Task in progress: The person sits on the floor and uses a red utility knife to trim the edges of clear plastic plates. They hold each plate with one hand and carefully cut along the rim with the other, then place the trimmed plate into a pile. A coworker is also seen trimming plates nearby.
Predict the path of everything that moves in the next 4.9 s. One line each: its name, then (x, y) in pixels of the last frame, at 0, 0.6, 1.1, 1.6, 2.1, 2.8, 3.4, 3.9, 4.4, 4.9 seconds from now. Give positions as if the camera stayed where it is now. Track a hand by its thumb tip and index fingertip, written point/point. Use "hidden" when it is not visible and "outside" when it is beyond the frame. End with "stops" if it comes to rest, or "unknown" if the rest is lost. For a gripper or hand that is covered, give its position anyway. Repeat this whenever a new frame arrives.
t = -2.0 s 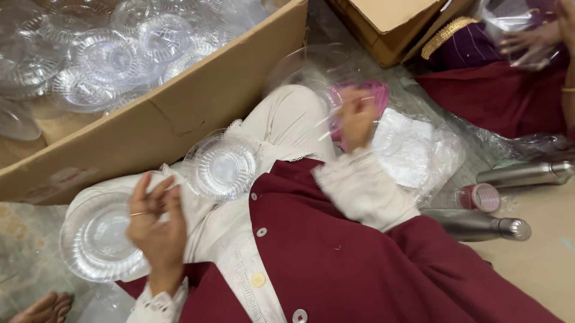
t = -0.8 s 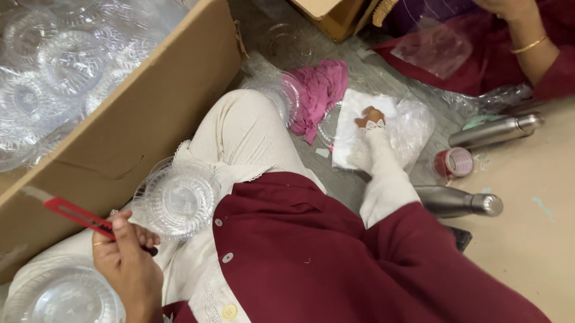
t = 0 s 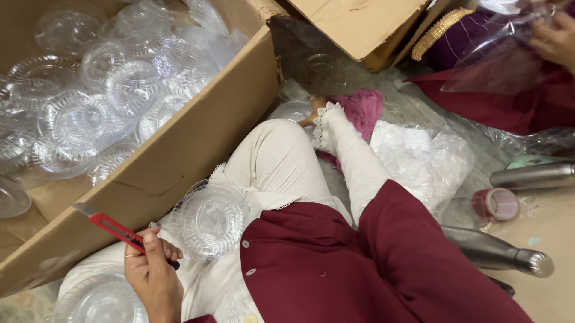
red utility knife: (121, 233) (122, 222) (122, 223) (126, 225) (120, 218) (122, 224) (119, 227) (123, 223) (108, 247) (113, 251)
pink cloth: (359, 115) (359, 115) (359, 115) (359, 115) (376, 115) stops
stack of clear plastic plates: (292, 117) (304, 132) (325, 79) (303, 88) (302, 88) (315, 86) (311, 95) (323, 121) (325, 111) (327, 109)
left hand: (149, 235)/(159, 233) (151, 226)/(159, 224) (150, 226)/(157, 225) (154, 227)/(160, 226) (150, 221)/(157, 221) (151, 229)/(159, 228) (147, 229)/(155, 228) (153, 232)/(159, 230) (141, 249)/(150, 247) (143, 253)/(152, 253)
right hand: (298, 128)/(309, 84) (314, 160)/(313, 128) (348, 97)/(356, 79) (331, 101)/(336, 88) (351, 149)/(368, 126) (287, 104)/(292, 75) (310, 97)/(314, 78) (327, 129)/(329, 100) (328, 141)/(322, 109) (334, 136)/(340, 137)

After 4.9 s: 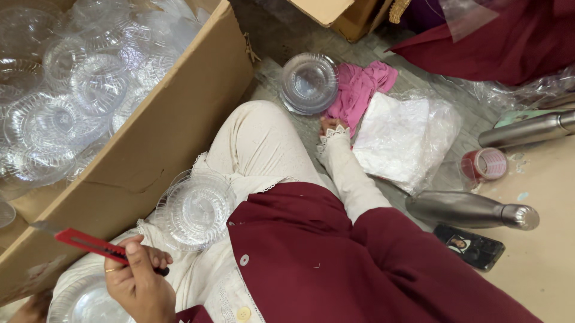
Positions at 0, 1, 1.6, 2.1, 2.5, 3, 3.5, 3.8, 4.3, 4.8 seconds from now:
red utility knife: (99, 247) (102, 250) (169, 212) (182, 213) (175, 232) (180, 190) (204, 188) (214, 192) (204, 214) (212, 176)
stack of clear plastic plates: (308, 83) (297, 76) (295, 82) stops
clear plastic plate: (90, 305) (90, 305) (90, 305) (112, 300) (108, 307) (115, 296) (124, 259) (111, 268) (103, 257) (144, 230)
left hand: (130, 246)/(141, 245) (133, 249)/(143, 244) (193, 223)/(199, 218) (99, 295)/(87, 298) outside (71, 311)/(75, 303) (132, 279)/(137, 253) (114, 294)/(119, 269) (107, 284)/(112, 260) (88, 278)/(116, 240)
right hand: (317, 111)/(324, 112) (316, 85)/(327, 89) (213, 207)/(206, 200) (186, 224)/(191, 223) (181, 246)/(178, 234) (184, 213)/(178, 207) (201, 178)/(195, 182) (219, 198)/(212, 190) (200, 241)/(209, 215) (196, 196)/(197, 190)

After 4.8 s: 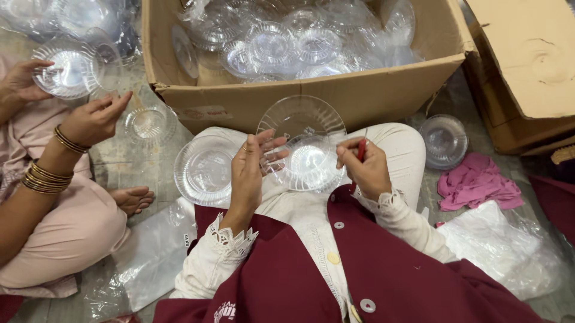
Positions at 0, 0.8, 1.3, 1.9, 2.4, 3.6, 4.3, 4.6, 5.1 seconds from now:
red utility knife: (362, 148) (366, 155) (372, 149) (351, 149) (268, 157) (372, 160) (366, 138) (362, 154) (340, 160)
clear plastic plate: (302, 142) (319, 142) (313, 157) (313, 157) (313, 157) hidden hidden hidden hidden
clear plastic plate: (211, 170) (211, 170) (216, 173) (214, 168) (213, 168) (294, 156) (289, 134) (288, 135) (297, 113)
left hand: (251, 139)/(271, 134) (193, 155)/(170, 149) (177, 153)/(171, 151) (163, 152)/(161, 155) (146, 162)/(154, 170) (270, 169)/(278, 163) (272, 146)/(277, 138) (275, 144)/(279, 135) (290, 142)/(292, 130)
right hand: (340, 151)/(341, 149) (351, 155)/(358, 151) (355, 146)/(365, 143) (339, 152)/(343, 146) (253, 158)/(259, 162) (360, 162)/(357, 149) (369, 142)/(356, 144) (345, 158)/(351, 150) (323, 168)/(336, 163)

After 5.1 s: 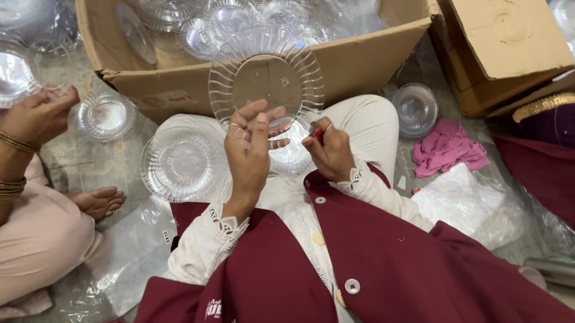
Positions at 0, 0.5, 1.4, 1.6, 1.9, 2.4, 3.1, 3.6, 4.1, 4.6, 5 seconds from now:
red utility knife: (317, 135) (360, 119) (360, 125) (354, 118) (344, 117) (346, 95) (311, 127) (292, 149) (296, 141) (306, 127) (310, 127)
clear plastic plate: (266, 83) (299, 125) (281, 118) (285, 123) (276, 113) (262, 102) (257, 132) (244, 129) (247, 122) (251, 103) (252, 101)
left hand: (263, 118)/(264, 106) (284, 137)/(290, 132) (272, 142)/(278, 140) (274, 145)/(280, 143) (263, 128)/(273, 130) (246, 119)/(252, 114) (235, 137)/(244, 136) (230, 146)/(236, 141) (236, 137)/(242, 132) (244, 123)/(246, 116) (249, 126)/(250, 116)
right hand: (300, 144)/(313, 138) (341, 117)/(340, 116) (343, 135)/(347, 108) (332, 156)/(340, 106) (326, 126)/(328, 116) (350, 101)/(338, 91) (300, 166)/(310, 130) (276, 167)/(288, 151) (278, 157)/(295, 138) (281, 148)/(303, 121) (284, 147)/(307, 124)

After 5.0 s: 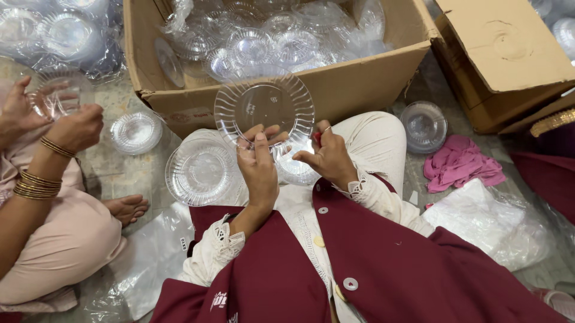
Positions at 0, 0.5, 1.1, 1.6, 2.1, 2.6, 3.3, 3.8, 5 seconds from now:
red utility knife: (317, 139) (316, 137) (314, 141) (305, 147) (301, 147) (292, 155) (333, 145) (325, 152) (305, 154)
clear plastic plate: (264, 115) (267, 121) (259, 123) (256, 124) (254, 124) (255, 124) (275, 144) (273, 140) (258, 124)
left hand: (260, 137)/(262, 128) (263, 139)/(264, 133) (266, 148)/(273, 146) (267, 145)/(273, 142) (266, 145)/(272, 140) (270, 143)/(276, 138) (268, 168)/(274, 171) (267, 165)/(274, 168) (262, 143)/(271, 141)
right hand: (292, 157)/(314, 137) (295, 155)/(313, 133) (288, 168)/(312, 144) (286, 162)/(305, 144) (284, 162)/(300, 141) (279, 159)/(290, 154) (320, 178)/(330, 149) (319, 166)/(327, 160) (288, 161)/(295, 162)

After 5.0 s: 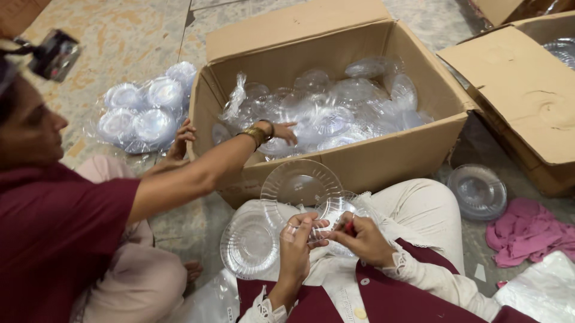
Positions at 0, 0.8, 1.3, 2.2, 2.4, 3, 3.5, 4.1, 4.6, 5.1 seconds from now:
red utility knife: (349, 227) (355, 216) (351, 218) (357, 210) (350, 217) (389, 200) (376, 207) (351, 207) (359, 216) (454, 198)
clear plastic plate: (301, 197) (306, 210) (306, 209) (299, 211) (300, 210) (340, 213) (340, 232) stops
clear plastic plate: (254, 243) (254, 243) (254, 243) (254, 243) (254, 243) (254, 243) (258, 240) (293, 232) (313, 203) (418, 159)
left hand: (306, 219)/(314, 215) (305, 228)/(313, 227) (307, 227)/(314, 226) (304, 224)/(312, 221) (307, 228)/(314, 225) (238, 222)/(216, 223) (233, 235)/(230, 240) (257, 217)/(259, 226) (241, 218)/(247, 226) (312, 214)/(306, 207)
right hand: (332, 235)/(338, 235) (338, 243)/(351, 219) (334, 240)/(352, 220) (339, 237)/(356, 208) (332, 238)/(343, 215) (374, 204)/(380, 198) (361, 212)/(368, 201) (333, 214)/(333, 207) (347, 196)/(350, 199) (452, 173)/(453, 176)

